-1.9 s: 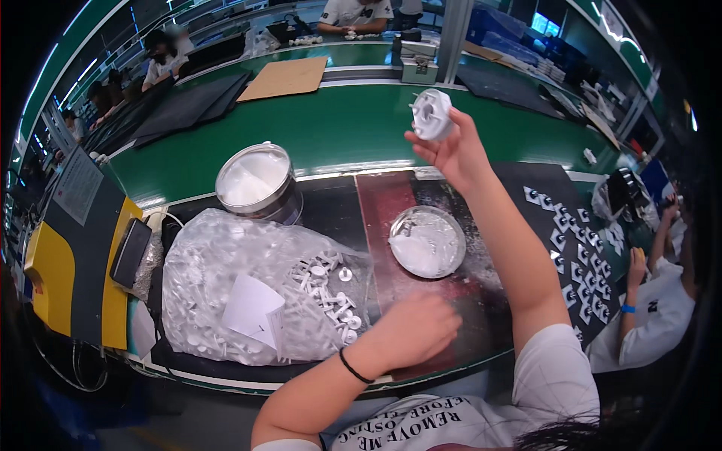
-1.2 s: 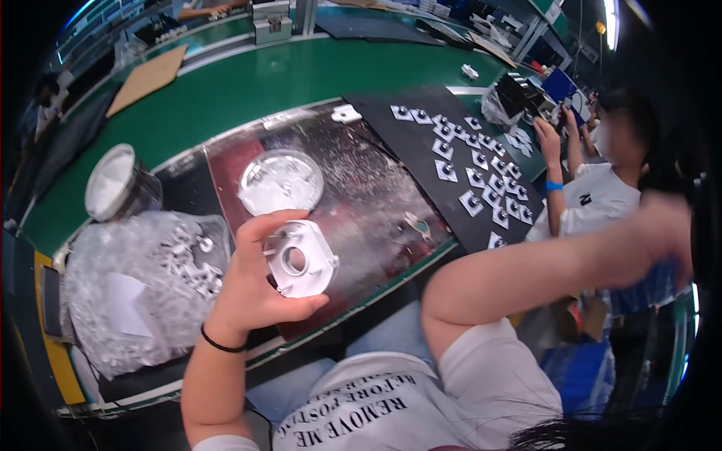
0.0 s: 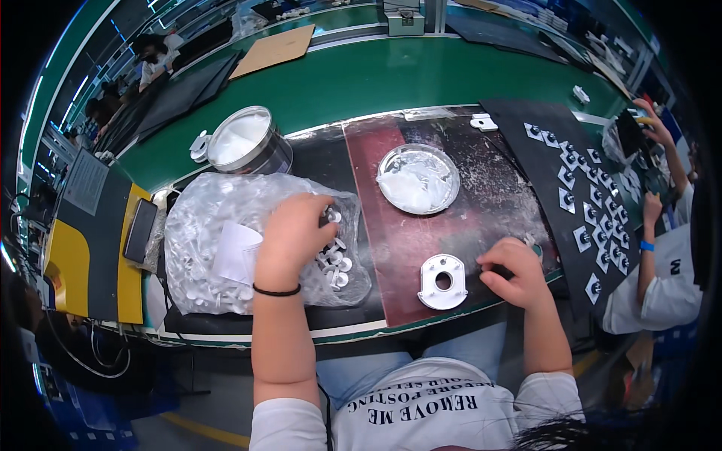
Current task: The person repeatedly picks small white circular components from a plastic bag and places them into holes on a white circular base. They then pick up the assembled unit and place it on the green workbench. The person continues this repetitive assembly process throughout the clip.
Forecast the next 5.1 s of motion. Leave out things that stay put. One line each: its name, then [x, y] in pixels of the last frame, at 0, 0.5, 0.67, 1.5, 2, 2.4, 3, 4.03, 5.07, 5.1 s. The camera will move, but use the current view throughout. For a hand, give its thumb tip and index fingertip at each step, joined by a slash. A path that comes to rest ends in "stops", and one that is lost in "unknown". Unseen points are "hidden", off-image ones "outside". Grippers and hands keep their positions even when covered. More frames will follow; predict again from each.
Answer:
square metal plate with black knob: [593, 289] [593, 289] [593, 288] [593, 287] [577, 286] [571, 288] [586, 285] [450, 277] [444, 275] [443, 275]
left hand: [332, 222]/[330, 211] [328, 222]/[327, 217] [333, 223]/[330, 215] [328, 217]/[322, 200] [328, 215]/[322, 201] [331, 215]/[324, 201] [346, 217]/[337, 203] [446, 310]/[443, 252] stops
right hand: [480, 284]/[482, 267] [514, 286]/[519, 275] [574, 272]/[585, 260] [575, 320]/[587, 309] [560, 310]/[577, 310] [556, 299]/[576, 305] [587, 294]/[585, 297] [462, 276]/[467, 286] [455, 299]/[450, 286] [455, 302]/[448, 286]

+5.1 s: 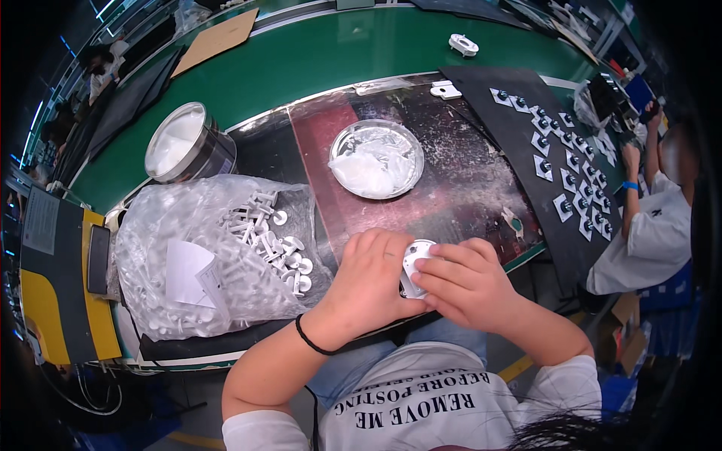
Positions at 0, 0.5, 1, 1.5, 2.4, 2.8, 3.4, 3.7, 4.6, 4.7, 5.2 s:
white round plastic base: [417, 268] [421, 272] [421, 272] [421, 272] [421, 271] [421, 271] [421, 269] [423, 268] [423, 269] [423, 269] [426, 244]
square metal plate with black knob: [415, 268] [423, 268] [423, 268] [423, 268] [423, 268] [423, 268] [423, 268] [423, 268] [423, 268] [423, 268] [431, 245]
white plastic pin with round head: hidden hidden hidden [382, 222] [413, 165] [414, 163] [432, 177] [443, 196] [426, 238] [424, 240] [423, 217]
left hand: [423, 302]/[413, 241] [359, 272]/[340, 219] [298, 231]/[292, 219] [384, 233]/[383, 200] [416, 305]/[396, 194] unknown
right hand: [431, 293]/[422, 278] [449, 294]/[438, 276] [472, 267]/[468, 253] [400, 230]/[393, 209] [419, 170]/[420, 164] [420, 169]/[420, 162] [434, 180]/[424, 181] [443, 208]/[429, 206] [428, 247]/[419, 230] [437, 248]/[427, 227] [455, 232]/[443, 208]

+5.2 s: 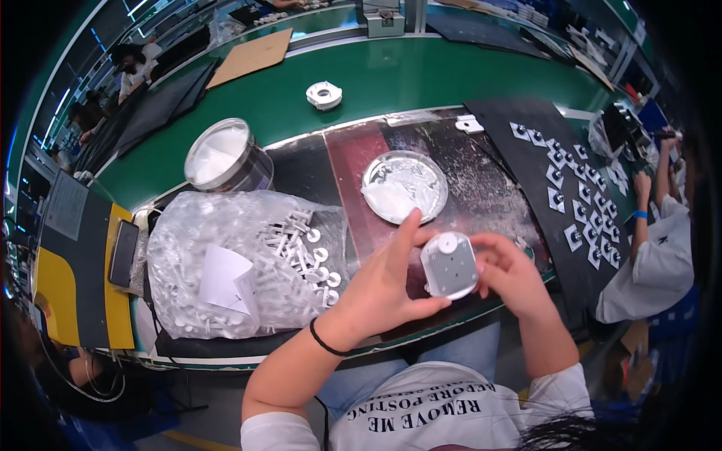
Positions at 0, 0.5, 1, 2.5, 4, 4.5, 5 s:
white round plastic base: [449, 266] [360, 95] [300, 103] stops
white round plastic base: [324, 95] [324, 95] [294, 105] [429, 275] stops
square metal plate with black knob: [452, 267] [367, 87] [299, 96] stops
square metal plate with black knob: [573, 237] [573, 237] [573, 237] [578, 238] [551, 239] [556, 243] [466, 273]
white plastic pin with round head: [448, 242] [364, 78] [315, 82] [315, 82] [315, 82] hidden hidden
left hand: [439, 299]/[411, 203] [382, 234]/[379, 218] [335, 232]/[329, 230] [320, 237]/[324, 218] [339, 236]/[324, 214] [341, 237]/[326, 217] [453, 304]/[451, 262]
right hand: [473, 258]/[464, 236] [392, 96]/[393, 96] [296, 124]/[294, 108] [575, 261]/[580, 255] [547, 254]/[552, 251] [554, 259]/[558, 253] [467, 292]/[474, 266]

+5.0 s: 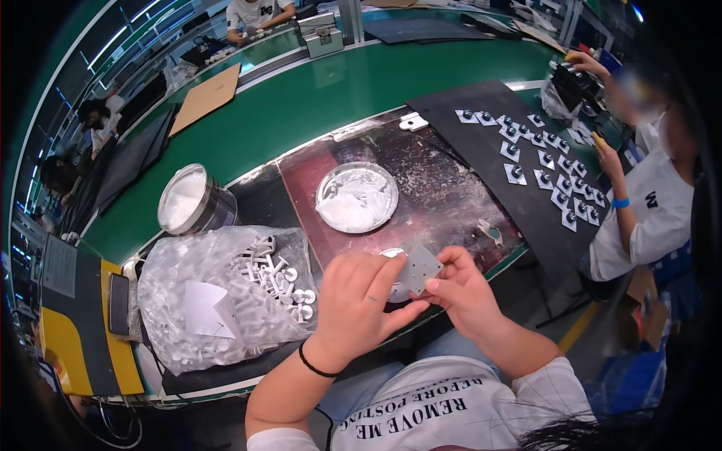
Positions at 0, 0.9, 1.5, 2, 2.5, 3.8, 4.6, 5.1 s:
square metal plate with black knob: [419, 267] [399, 268] [394, 273] stops
left hand: [416, 298]/[401, 259] [406, 300]/[389, 242] [400, 301]/[378, 224] [400, 302]/[383, 229] [332, 279]/[317, 254] [355, 264]/[357, 253] [346, 259]/[351, 246] [347, 261]/[351, 245]
right hand: [431, 284]/[434, 258] [421, 290]/[409, 268] [417, 290]/[405, 273] [419, 287]/[407, 272] [419, 297]/[410, 270] [394, 202]/[386, 198] [399, 191]/[397, 188] [397, 191]/[397, 188]

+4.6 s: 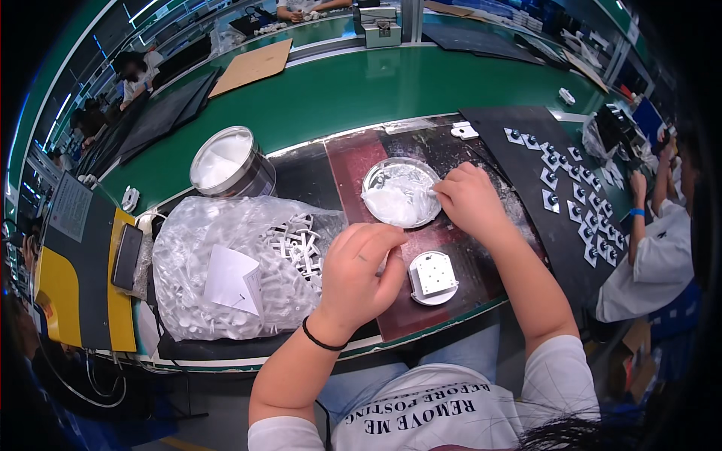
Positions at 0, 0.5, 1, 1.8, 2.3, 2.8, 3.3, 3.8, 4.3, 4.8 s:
white round plastic base: [432, 278] [432, 278] [432, 278] [432, 278] [432, 278] [434, 278] [434, 278] [434, 277] [426, 249] [409, 231]
square metal plate with black knob: [434, 275] [434, 275] [434, 275] [434, 275] [434, 275] [434, 275] [434, 275] [434, 275] [428, 248] [410, 227]
white plastic pin with round head: [433, 192] [434, 192] [450, 197] [453, 190] [469, 204] [445, 242] [436, 248] [432, 254] [422, 226] [402, 204]
left hand: [391, 251]/[401, 239] [392, 253]/[402, 238] [393, 256]/[401, 244] [391, 254]/[401, 243] [427, 285]/[413, 213] [430, 305]/[414, 212] [428, 302]/[417, 211] [427, 306]/[422, 216] [429, 284]/[391, 198] [417, 268]/[357, 185]
right hand: [443, 194]/[441, 191] [442, 194]/[441, 191] [455, 200]/[454, 195] [461, 200]/[461, 192] [469, 212]/[457, 207] [440, 255]/[434, 246] [436, 262]/[428, 246] [461, 278]/[456, 259] [454, 235]/[436, 223] [437, 213]/[421, 204]

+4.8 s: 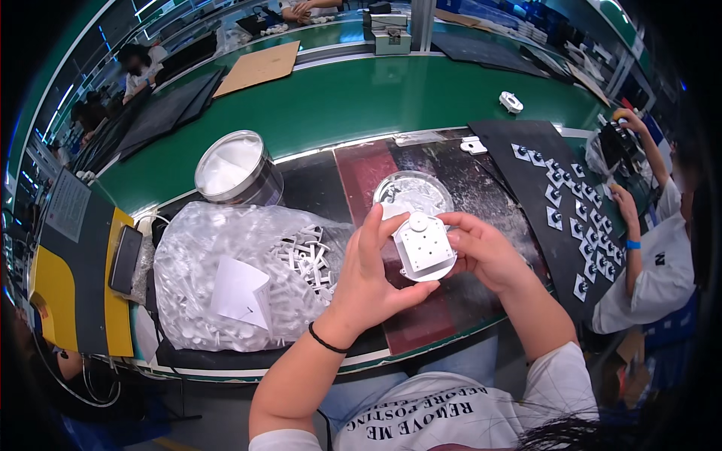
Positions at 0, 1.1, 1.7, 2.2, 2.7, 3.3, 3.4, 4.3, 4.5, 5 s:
white round plastic base: [425, 249] [354, 111] stops
white round plastic base: [511, 103] [511, 103] [511, 103] [511, 103] [511, 103] [511, 103] [511, 103] [402, 104] [398, 96] [448, 272]
square metal plate with black knob: [428, 246] [354, 103] [354, 103] [354, 103] [354, 103] [354, 103] [354, 103] [354, 103] [354, 103] hidden
white plastic pin with round head: [419, 222] [356, 94] stops
left hand: [428, 284]/[375, 201] [438, 301]/[447, 279] [420, 297]/[428, 282] [424, 297]/[432, 285] [425, 298]/[434, 286] [428, 299]/[436, 286] [432, 298]/[440, 284] [432, 307]/[444, 289] [437, 300]/[450, 279] [448, 309]/[441, 242]
right hand: [450, 230]/[432, 220] [417, 112]/[413, 110] [677, 286]/[657, 325] [685, 319]/[679, 337] [666, 360]/[668, 357] [688, 305]/[680, 297] [688, 236]/[674, 231] [395, 116]/[410, 107] [401, 97]/[401, 101] [474, 265]/[440, 269]

